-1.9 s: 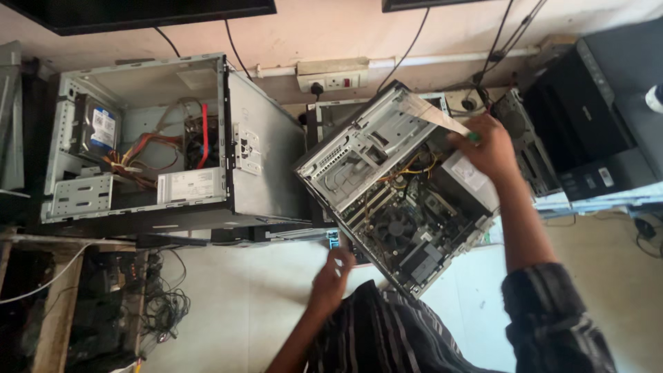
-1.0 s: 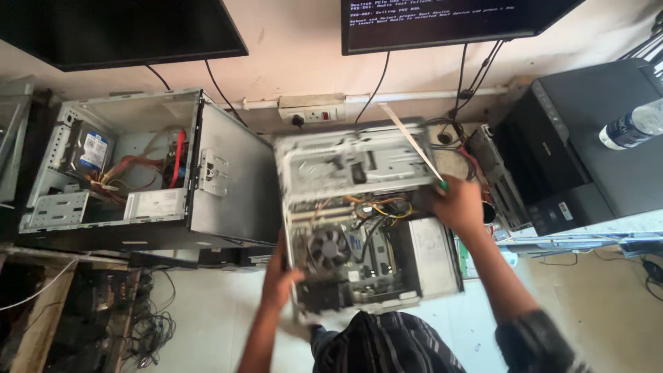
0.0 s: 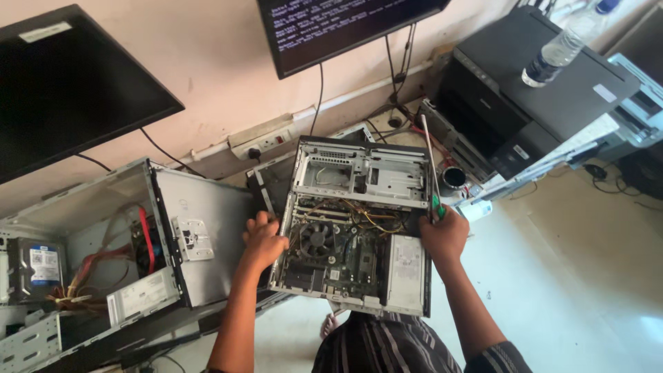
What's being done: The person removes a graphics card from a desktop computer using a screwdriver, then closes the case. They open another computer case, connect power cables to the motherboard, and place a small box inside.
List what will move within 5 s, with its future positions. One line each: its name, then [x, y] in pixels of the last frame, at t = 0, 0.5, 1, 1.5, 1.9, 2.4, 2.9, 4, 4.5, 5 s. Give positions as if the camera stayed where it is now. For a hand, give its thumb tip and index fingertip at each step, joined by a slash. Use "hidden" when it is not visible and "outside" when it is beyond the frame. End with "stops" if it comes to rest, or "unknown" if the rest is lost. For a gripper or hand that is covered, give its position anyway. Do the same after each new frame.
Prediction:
open slim desktop computer case: [354, 226] [355, 220] [351, 222] [358, 227] [355, 217] [347, 203] [358, 211] [372, 207] stops
long green-handled screwdriver: [433, 174] [424, 177] [437, 184] [445, 186] [442, 185] [465, 172] [485, 174] [492, 170] [496, 170] [489, 170]
hard drive with green circuit board: hidden hidden hidden [400, 166] [393, 146] [396, 137] stops
left hand: [287, 247]/[281, 230] [333, 214]/[317, 185] [375, 196]/[385, 184] [391, 145]/[405, 142] [391, 127]/[397, 117] [392, 110]/[383, 101] [394, 114]/[391, 104] [437, 154]/[394, 118] [440, 143]/[390, 120] [441, 143]/[392, 120]
right hand: [424, 218]/[434, 218] [418, 211]/[434, 221] [418, 221]/[426, 226] [418, 229]/[429, 224] [419, 232]/[428, 225] [490, 201]/[482, 198] [512, 190]/[506, 181] [521, 184]/[513, 175] [524, 182]/[517, 173] [521, 180]/[509, 182]

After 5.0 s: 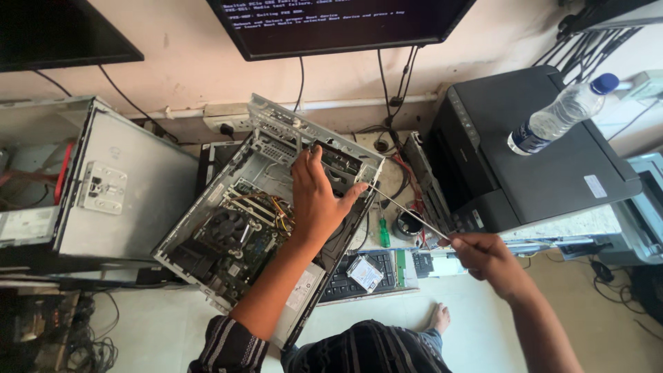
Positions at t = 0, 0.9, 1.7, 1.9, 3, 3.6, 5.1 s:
long green-handled screwdriver: [427, 225] [438, 216] [442, 222] [441, 222] [438, 221] [431, 220] [389, 202]
left hand: [366, 184]/[318, 146] [357, 184]/[315, 146] [357, 184]/[313, 146] [357, 184]/[313, 146] [356, 195]/[313, 144] [355, 188]/[316, 142] [353, 188]/[316, 143]
right hand: [453, 245]/[445, 243] [458, 238]/[470, 210] [470, 236]/[468, 229] [467, 234]/[464, 227] [463, 235]/[470, 210] [460, 234]/[452, 224] [374, 201]/[396, 208]

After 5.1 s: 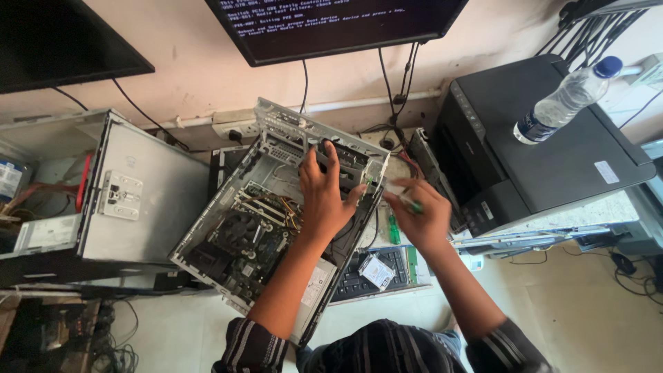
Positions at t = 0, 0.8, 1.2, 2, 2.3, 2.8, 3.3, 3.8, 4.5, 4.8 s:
long green-handled screwdriver: [402, 199] [415, 236] [396, 218] [427, 220] hidden hidden hidden hidden hidden hidden
hard drive with green circuit board: [348, 163] [348, 163] [348, 163] [348, 163] [348, 163] [342, 160] [337, 157] stops
left hand: [365, 186]/[329, 143] [368, 184]/[333, 140] [369, 185]/[334, 142] [365, 183]/[330, 139] [364, 184]/[328, 142] [363, 186]/[327, 144] [361, 188]/[313, 142] stops
right hand: [387, 199]/[409, 205] [395, 232]/[412, 241] [384, 235]/[390, 230] [430, 231]/[434, 219] [421, 183]/[421, 179] [343, 161]/[355, 150] [344, 156]/[358, 148] [347, 154]/[360, 147] [345, 151]/[353, 145] [340, 157]/[354, 146]

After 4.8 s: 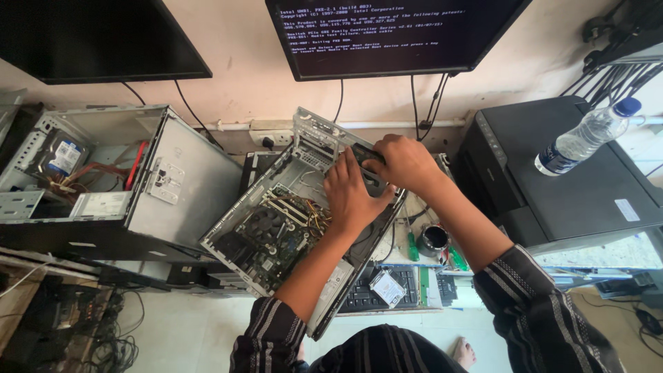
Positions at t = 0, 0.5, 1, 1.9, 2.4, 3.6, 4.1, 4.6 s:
open slim desktop computer case: [300, 230] [304, 228] [304, 229] [304, 226] [303, 227] [299, 219] [303, 224] [311, 221]
hard drive with green circuit board: [368, 161] [370, 159] [371, 160] [372, 160] [378, 149] [585, 207] [579, 211] hidden
left hand: [392, 186]/[347, 147] [392, 188]/[346, 147] [361, 196]/[333, 146] [345, 170]/[348, 160] [344, 170]/[347, 160] [341, 170]/[343, 159] [342, 168]/[344, 157] [257, 220]/[255, 211]
right hand: [367, 164]/[381, 156] [366, 160]/[378, 155] [367, 164]/[374, 153] [368, 163]/[373, 151] [372, 140]/[378, 134] [640, 201]/[619, 208] [615, 213]/[618, 222] unknown

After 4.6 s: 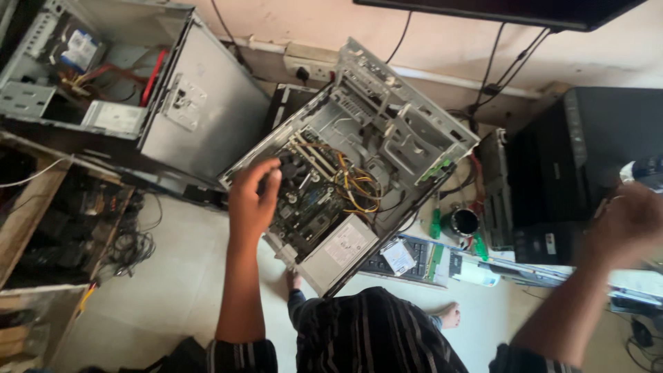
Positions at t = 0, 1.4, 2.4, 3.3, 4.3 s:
open slim desktop computer case: [340, 181] [321, 174] [333, 182] [334, 185] [345, 188]
left hand: [279, 170]/[277, 158] [268, 183]/[270, 172] [291, 124]/[279, 124] [293, 232]/[294, 247] [273, 184]/[246, 157]

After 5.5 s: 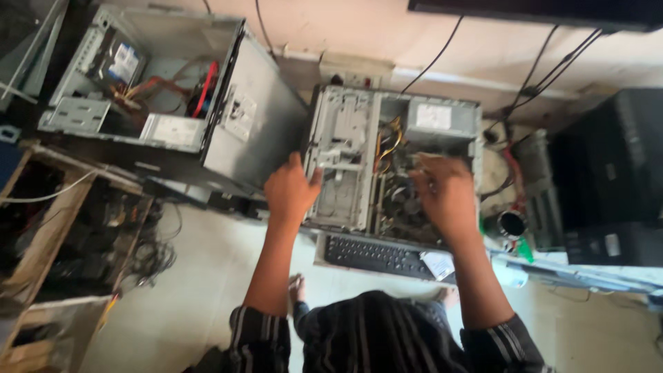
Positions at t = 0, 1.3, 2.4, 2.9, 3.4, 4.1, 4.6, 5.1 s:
metal case side panel with latch: [254, 122] [254, 122] [254, 122] [254, 122] [254, 122] [256, 121] [304, 109] [328, 100]
left hand: [319, 170]/[296, 164] [325, 162]/[299, 153] [319, 174]/[300, 147] [315, 169]/[297, 147] [239, 150]/[191, 138] [227, 162]/[205, 145] [288, 156]/[281, 141] [329, 171]/[330, 147]
right hand: [412, 175]/[422, 159] [372, 141]/[379, 148] [375, 146]/[370, 128] [367, 145]/[367, 125] [363, 130]/[367, 127] [345, 151]/[346, 148] [347, 144]/[349, 137] [393, 109]/[373, 102]

